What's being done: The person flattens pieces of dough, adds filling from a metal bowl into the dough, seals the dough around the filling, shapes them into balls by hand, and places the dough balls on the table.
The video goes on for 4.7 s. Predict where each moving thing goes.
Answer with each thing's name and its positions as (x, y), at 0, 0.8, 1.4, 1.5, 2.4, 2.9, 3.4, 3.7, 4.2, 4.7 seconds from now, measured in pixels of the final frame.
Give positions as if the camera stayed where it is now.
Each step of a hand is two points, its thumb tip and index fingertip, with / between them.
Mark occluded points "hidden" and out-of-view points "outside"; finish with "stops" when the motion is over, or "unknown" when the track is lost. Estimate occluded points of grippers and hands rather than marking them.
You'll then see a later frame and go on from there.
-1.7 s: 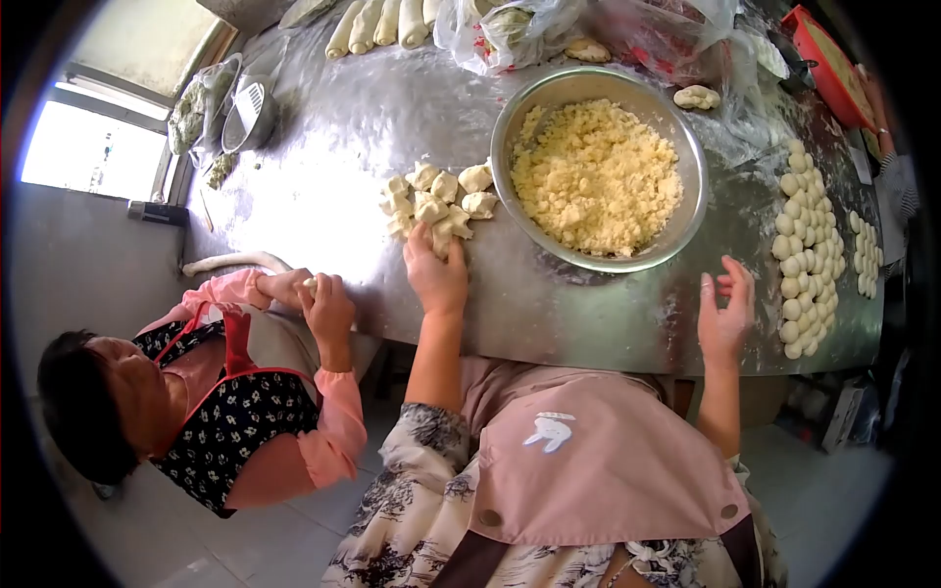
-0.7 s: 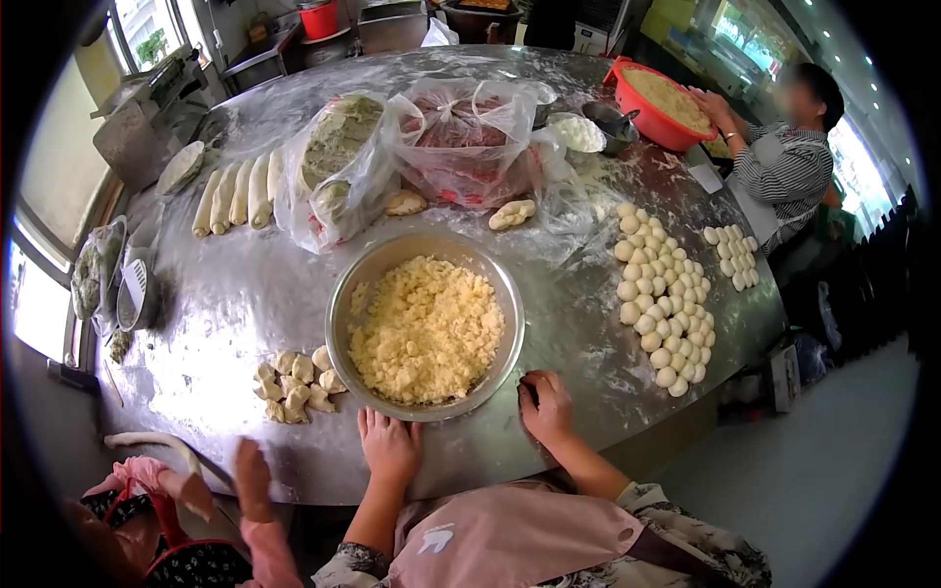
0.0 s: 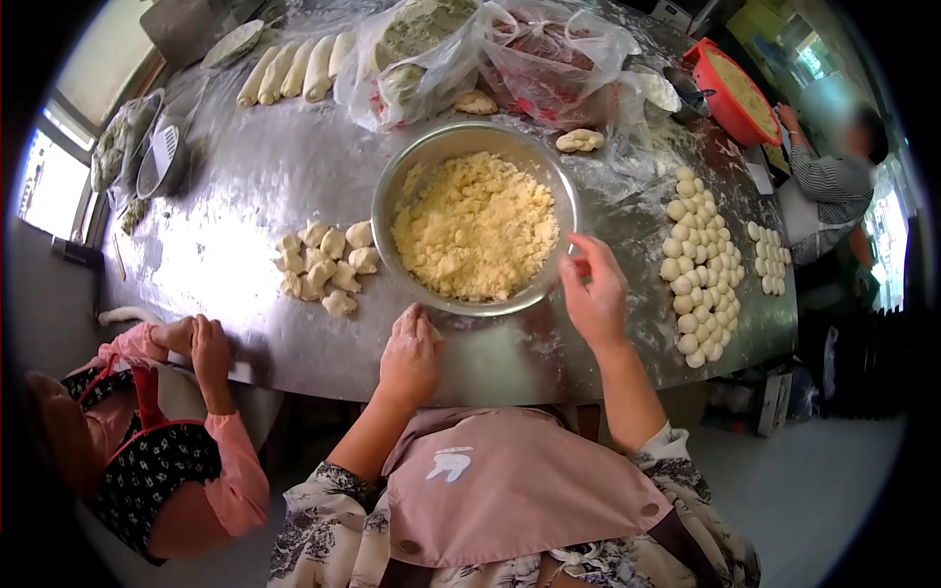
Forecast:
dough piece: hidden (393, 316) (460, 251) (453, 250) (451, 252) (462, 260) (475, 257) (497, 247) (495, 261) (476, 271)
left hand: (443, 343)/(423, 314) (396, 295)/(406, 278) (464, 237)/(482, 226) (458, 236)/(474, 225) (458, 235)/(467, 224) (482, 252)/(488, 235) (496, 253)/(504, 229) (494, 257)/(498, 223) (441, 269)/(465, 198) (475, 230)/(506, 219)
right hand: (560, 262)/(570, 237) (484, 268)/(478, 246) (477, 266)/(469, 229) (478, 263)/(470, 230) (480, 259)/(491, 246) (460, 296)/(470, 239) (494, 247)/(483, 239) (548, 215)/(500, 196) (513, 219)/(493, 238) (554, 243)/(509, 181)

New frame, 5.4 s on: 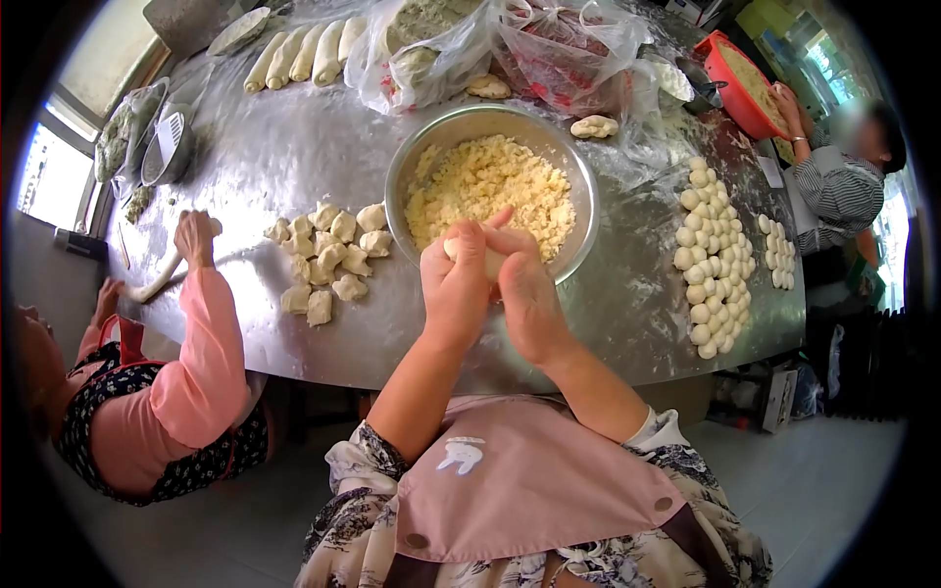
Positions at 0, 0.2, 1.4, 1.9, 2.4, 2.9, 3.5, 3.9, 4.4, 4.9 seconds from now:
dough piece: (473, 256) (487, 268) (637, 301) (704, 353) (707, 349) (693, 349) stops
dough piece: (319, 307) (319, 307) (319, 307) (319, 307) (319, 307) (320, 304) hidden hidden hidden (411, 314)
left hand: (453, 220)/(506, 226) (448, 221)/(509, 216) (525, 265)/(538, 234) (561, 297)/(559, 270) (462, 305)/(460, 280) (338, 314)/(305, 294) (437, 324)/(435, 311) (445, 328)/(434, 295) (448, 346)/(424, 305) (405, 301)/(420, 291)
right hand: (517, 248)/(487, 243) (525, 241)/(485, 270) (610, 306)/(618, 293) (689, 355)/(708, 352) (690, 354)/(710, 349) (546, 309)/(548, 307) (547, 308)/(549, 305) (513, 252)/(514, 229) (462, 273)/(454, 244) (480, 283)/(468, 256)

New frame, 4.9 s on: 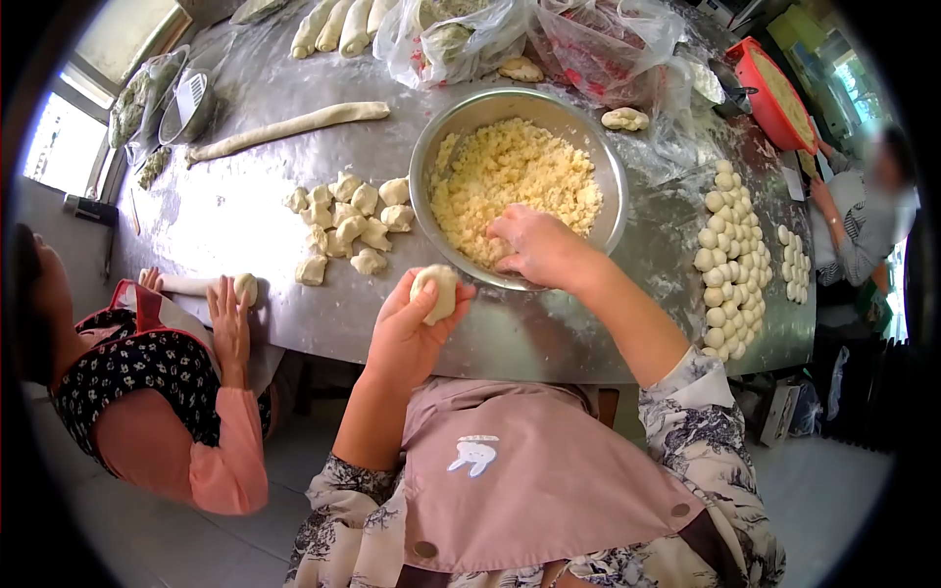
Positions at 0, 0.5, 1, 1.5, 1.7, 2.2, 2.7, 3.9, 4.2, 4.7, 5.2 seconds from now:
dough piece: (434, 293) (462, 260) (466, 263) (470, 265) (470, 258) (518, 208) (519, 211) (498, 217) (496, 219) (516, 224) (511, 212)
left hand: (428, 279)/(443, 269) (459, 242)/(475, 231) (469, 247)/(486, 237) (472, 248)/(485, 239) (472, 241)/(482, 232) (517, 195)/(533, 191) (517, 200)/(528, 193) (486, 193)/(499, 190) (492, 197)/(502, 192) (494, 193)/(520, 191) (499, 192)/(518, 186)
right hand: (503, 265)/(492, 237) (521, 231)/(516, 204) (511, 242)/(520, 223) (511, 241)/(515, 227) (510, 243)/(514, 221) (521, 232)/(520, 202) (534, 224)/(533, 206) (546, 210)/(546, 189) (534, 222)/(537, 209) (527, 216)/(519, 201) (542, 212)/(534, 188)

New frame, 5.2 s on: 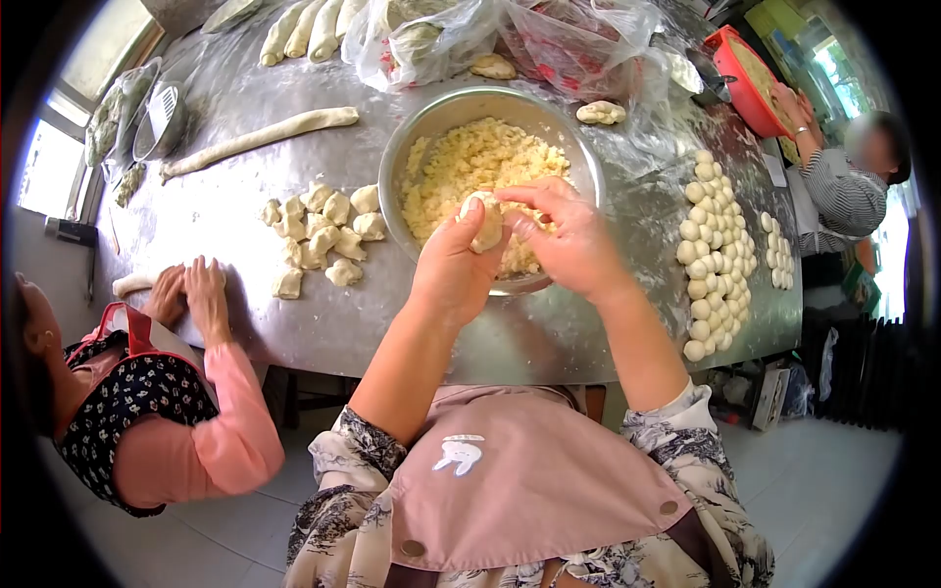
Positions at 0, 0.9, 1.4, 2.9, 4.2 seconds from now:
dough piece: (482, 220) (489, 233) (519, 205) (535, 208) hidden
left hand: (470, 198)/(490, 191) (510, 226)/(508, 200) (500, 204)/(532, 196) (524, 205)/(534, 181) (588, 201)/(605, 254)
right hand: (516, 218)/(506, 193) (493, 244)/(487, 212) (567, 174)/(519, 178) (589, 174)/(543, 150) (671, 277)/(661, 201)

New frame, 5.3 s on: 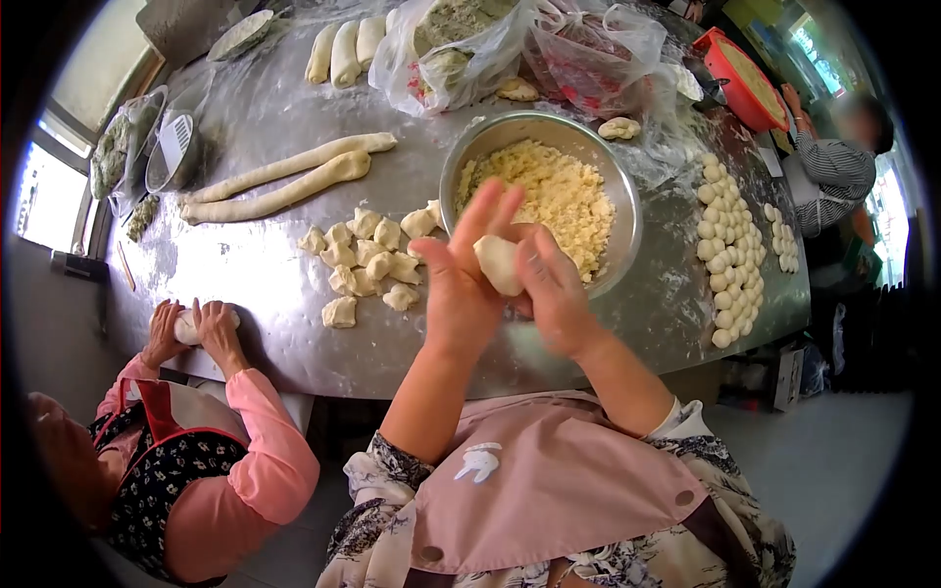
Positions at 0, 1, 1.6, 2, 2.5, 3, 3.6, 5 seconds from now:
dough piece: (500, 263) (665, 280) (619, 270) (621, 265) (634, 263) (608, 262) (632, 261) (716, 322)
left hand: (420, 227)/(496, 189) (656, 245)/(671, 213) (603, 227)/(632, 259) (624, 229)/(635, 250) (623, 237)/(637, 244) (625, 236)/(634, 266) (578, 208)/(640, 218) (635, 276)/(633, 250)
right hand: (556, 231)/(495, 238) (685, 268)/(640, 267) (648, 252)/(599, 250) (656, 248)/(607, 263) (667, 258)/(631, 238) (660, 272)/(621, 251) (656, 253)/(614, 254) (710, 321)/(722, 315)

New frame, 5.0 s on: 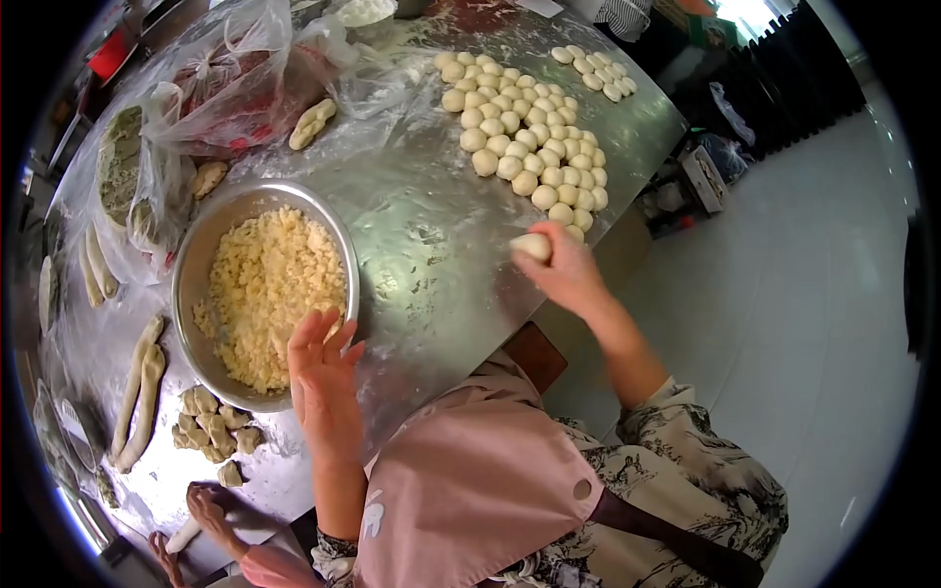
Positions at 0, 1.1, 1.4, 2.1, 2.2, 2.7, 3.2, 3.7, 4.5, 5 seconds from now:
dough piece: (531, 247) (547, 232) (545, 233) stops
dough piece: (249, 438) (249, 438) (249, 438) hidden hidden hidden hidden (261, 466) (254, 382) (239, 364)
left hand: (291, 378)/(311, 312) (303, 409)/(310, 384) (267, 441)/(239, 447) (291, 406)/(287, 409) (295, 406)/(284, 401) (316, 389)/(281, 378) (315, 431)/(289, 415) (250, 467)/(253, 448) (241, 378)/(245, 355) (233, 357)/(240, 335)
right hand: (517, 257)/(534, 232) (550, 236)/(559, 233) (491, 253)/(496, 228) (378, 322)/(378, 314) (379, 320)/(379, 313) (382, 316)/(379, 310) (285, 356)/(238, 335) (283, 358)/(255, 347) (259, 350)/(250, 329) (253, 357)/(232, 326)

